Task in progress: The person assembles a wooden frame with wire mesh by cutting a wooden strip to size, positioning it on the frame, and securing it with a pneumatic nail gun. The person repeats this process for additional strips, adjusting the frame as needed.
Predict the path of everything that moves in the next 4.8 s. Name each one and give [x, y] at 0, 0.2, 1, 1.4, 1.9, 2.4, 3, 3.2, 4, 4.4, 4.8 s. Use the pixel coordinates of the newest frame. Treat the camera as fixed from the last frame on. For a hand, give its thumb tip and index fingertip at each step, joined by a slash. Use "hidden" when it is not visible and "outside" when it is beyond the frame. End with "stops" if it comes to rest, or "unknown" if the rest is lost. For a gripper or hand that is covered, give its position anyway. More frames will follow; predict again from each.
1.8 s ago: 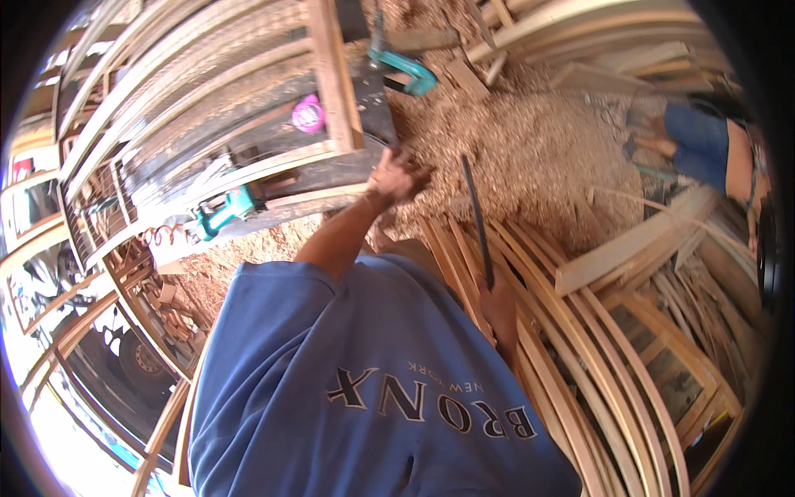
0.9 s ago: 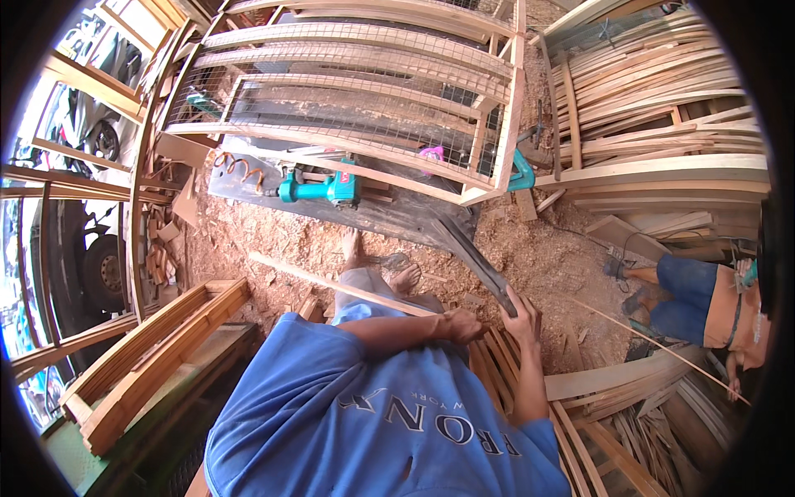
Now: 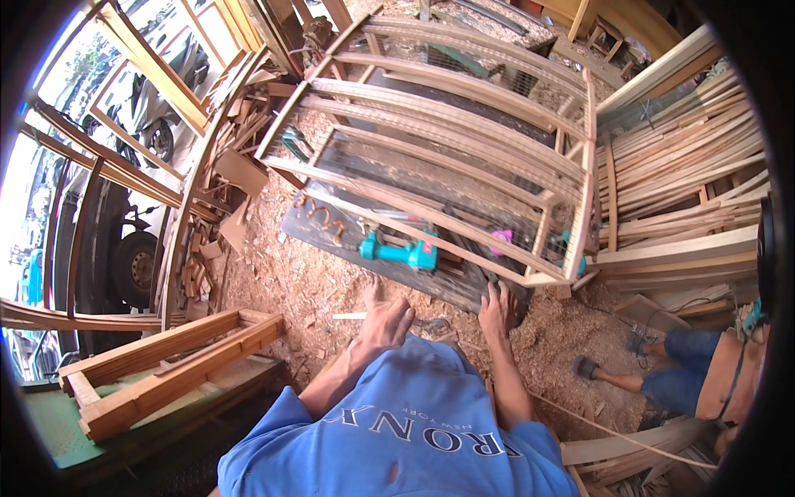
thin wooden strip: [388, 317] [324, 286] [291, 244] [342, 186] [421, 187] [415, 189] [383, 188] [381, 188] [399, 193] [428, 196] [431, 192]
left hand: [412, 311]/[405, 314] [367, 265]/[366, 258] [284, 268]/[285, 250] [286, 176]/[294, 160] [367, 166]/[378, 153] [369, 175]/[381, 160] [352, 180]/[369, 157] [349, 176]/[366, 154] [360, 178]/[378, 166] [373, 177]/[385, 166] [375, 174]/[386, 162]
right hand: [482, 298]/[488, 284] [384, 303]/[389, 280] [340, 219]/[346, 215] [472, 232]/[482, 223] [554, 256]/[561, 245] [559, 260]/[564, 246] [567, 258]/[569, 260] [571, 255]/[573, 257] [560, 257]/[565, 251] [558, 254]/[562, 250] [562, 249]/[565, 247]

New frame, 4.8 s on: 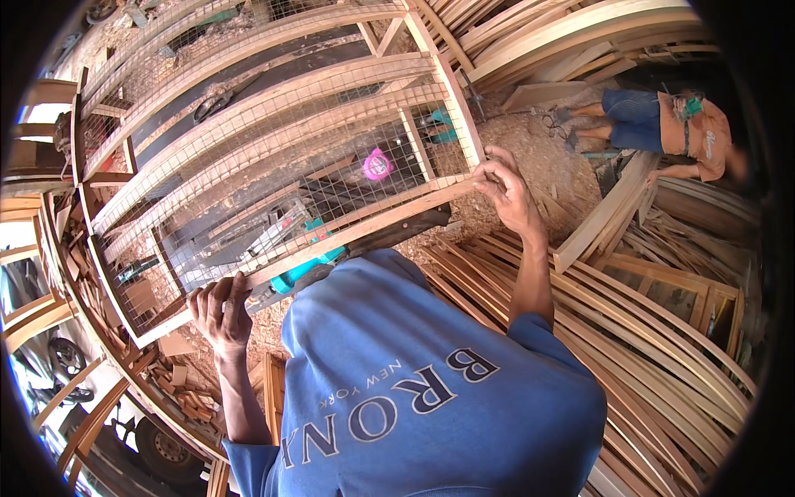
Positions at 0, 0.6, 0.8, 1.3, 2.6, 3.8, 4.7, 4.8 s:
thin wooden strip: [308, 253] [309, 256] [308, 255] [307, 254] [311, 230] [299, 209] [308, 194] [310, 196]
teal pneumatic nail gun: [308, 260] [308, 260] [308, 260] [308, 260] [308, 260] [319, 272] [319, 365] [301, 358]
orange coiled air hose: [227, 289] [227, 289] [227, 289] [227, 289] [227, 289] [215, 302] [276, 369] [297, 369]
left hand: [242, 286]/[239, 268] [235, 289]/[237, 274] [235, 287]/[238, 272] [241, 288]/[240, 270] [240, 318]/[234, 306] [239, 297]/[240, 286] [241, 301]/[244, 289] [244, 301]/[243, 289]
right hand: [476, 182]/[477, 174] [478, 184]/[480, 176] [475, 186]/[478, 179] [475, 187]/[474, 179] [495, 203]/[491, 191] [312, 271]/[314, 263] [330, 380]/[351, 377] [314, 372]/[337, 371]

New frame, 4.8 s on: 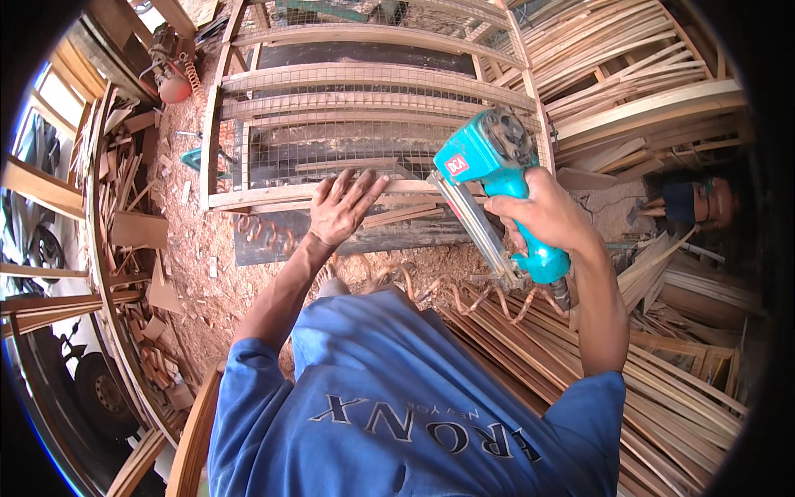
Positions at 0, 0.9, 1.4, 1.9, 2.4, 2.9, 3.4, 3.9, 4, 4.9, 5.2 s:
teal pneumatic nail gun: [494, 181] [482, 188] [483, 189] [487, 186] [508, 262] [473, 282] [417, 275] [341, 247] [298, 232] [195, 206] [199, 201]
orange coiled air hose: [391, 280] [386, 295] [385, 301] [384, 298] [308, 380] [264, 349] [185, 341] [141, 313] [146, 314] [192, 305] [192, 302]
left hand: [361, 200]/[385, 177] [360, 200]/[386, 176] [362, 201]/[387, 177] [363, 200]/[386, 172] [337, 226]/[339, 206] [223, 223]/[210, 193] [212, 217]/[213, 200] [207, 216]/[210, 199] [205, 217]/[210, 199] stops
right hand: [490, 207]/[501, 219] [473, 213]/[484, 217] [477, 211]/[494, 222] [478, 207]/[496, 217] [502, 272]/[504, 266] [461, 296]/[467, 285] [407, 293]/[416, 277] [336, 277]/[343, 249] [299, 270]/[310, 248] [204, 230]/[223, 220] [206, 228]/[226, 214]

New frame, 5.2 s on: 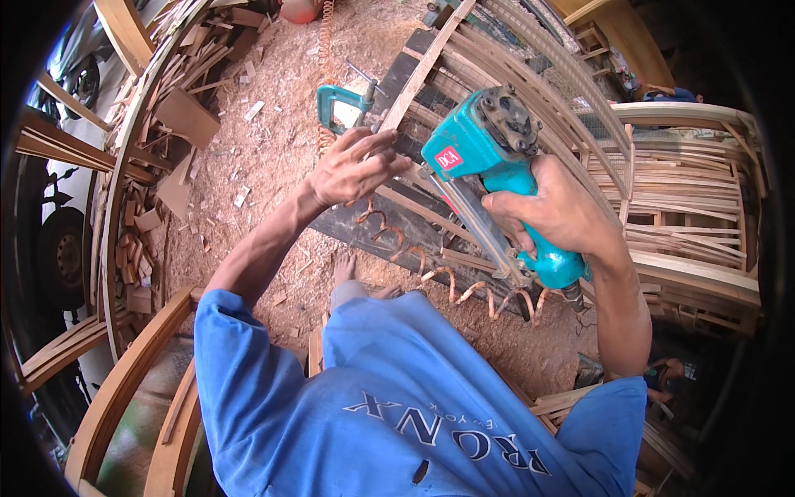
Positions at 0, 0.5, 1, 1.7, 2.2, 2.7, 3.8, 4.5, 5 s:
teal pneumatic nail gun: [497, 174] [614, 253] [598, 260] [595, 266] [586, 248] [590, 254] [577, 326] [580, 325] [598, 268]
orange coiled air hose: [425, 265] [488, 280] [501, 294] [515, 293] [515, 287] [508, 289] [477, 320] [489, 325] [519, 315]
left hand: [385, 173]/[412, 159] [395, 173]/[416, 156] [476, 209]/[500, 198] [478, 205]/[497, 193] [474, 210]/[490, 192] [473, 209]/[490, 195] [507, 222]/[494, 204] [493, 206]/[493, 207] [487, 206]/[488, 213]
right hand: [488, 203]/[499, 202] [602, 266]/[599, 258] [587, 279]/[583, 279] [583, 278]/[577, 276] [573, 267]/[572, 270] [579, 270]/[574, 269] [566, 333]/[563, 329] [569, 332]/[564, 335] [590, 283]/[585, 279]

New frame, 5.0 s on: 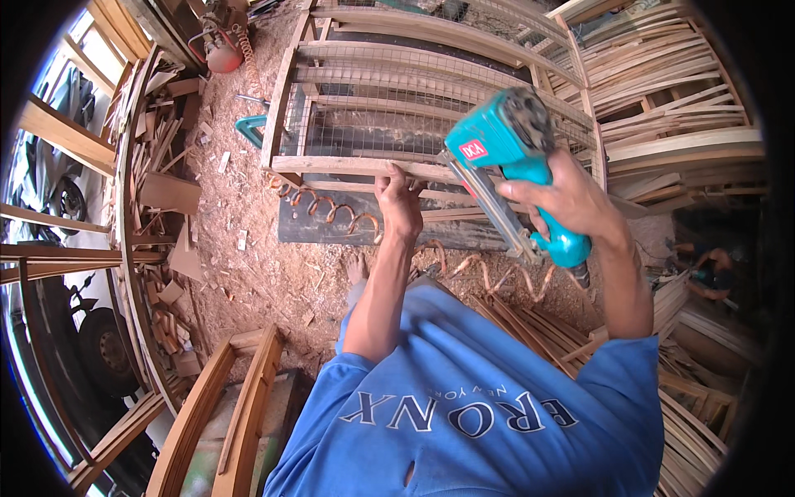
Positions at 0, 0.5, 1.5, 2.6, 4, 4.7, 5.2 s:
teal pneumatic nail gun: [515, 168] [490, 149] [483, 150] [601, 312] [654, 264] [657, 223] [650, 213]
orange coiled air hose: [429, 258] [423, 251] [417, 246] [473, 275] [571, 266] [595, 254] [581, 249]
left hand: [386, 159]/[398, 165] [389, 158]/[400, 164] [387, 157]/[397, 162] [497, 195]/[493, 184] [590, 210]/[597, 193] [580, 205]/[586, 194] [578, 205]/[589, 193]
right hand: [506, 190]/[509, 188] [481, 178]/[493, 171] [478, 174]/[497, 185] [603, 306]/[601, 300] [652, 261]/[648, 254] [653, 230]/[651, 236] [646, 221]/[648, 232]

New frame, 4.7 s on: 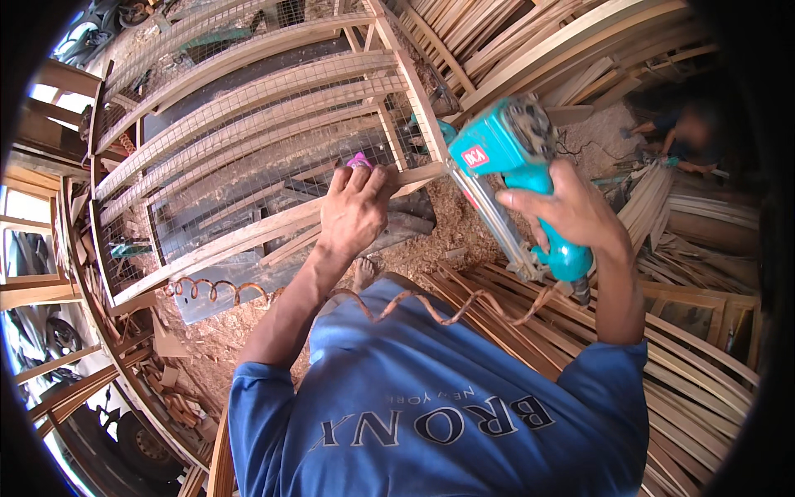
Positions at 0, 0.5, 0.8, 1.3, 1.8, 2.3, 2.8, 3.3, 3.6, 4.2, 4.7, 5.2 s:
teal pneumatic nail gun: [519, 176] [497, 163] [495, 165] [420, 183] [362, 206] [391, 198] [336, 313] [256, 339] [244, 317] [201, 314] [198, 282] [178, 288]
orange coiled air hose: [360, 304] [306, 304] [296, 313] [192, 361] [144, 381] [142, 387] [251, 365] [197, 386] [140, 376] [93, 343] [120, 308] [59, 321]
left hand: [383, 196]/[390, 174] [380, 197]/[393, 171] [378, 200]/[391, 171] [310, 230]/[301, 204] [282, 230]/[280, 218] [282, 227]/[280, 218] [302, 340]/[301, 338] [238, 359]/[238, 356] [183, 359]/[185, 354] [104, 330]/[107, 331] [124, 299]/[122, 292] [41, 209]/[42, 204]
right hand: [505, 200]/[515, 205] [485, 186]/[509, 199] [484, 190]/[505, 194] [408, 223]/[433, 217] [353, 248]/[396, 243] [382, 244]/[399, 224] [342, 343]/[328, 339] [261, 358]/[259, 347] [242, 324]/[240, 301] [194, 314]/[198, 292] [184, 283]/[191, 283] [181, 303]/[195, 302]

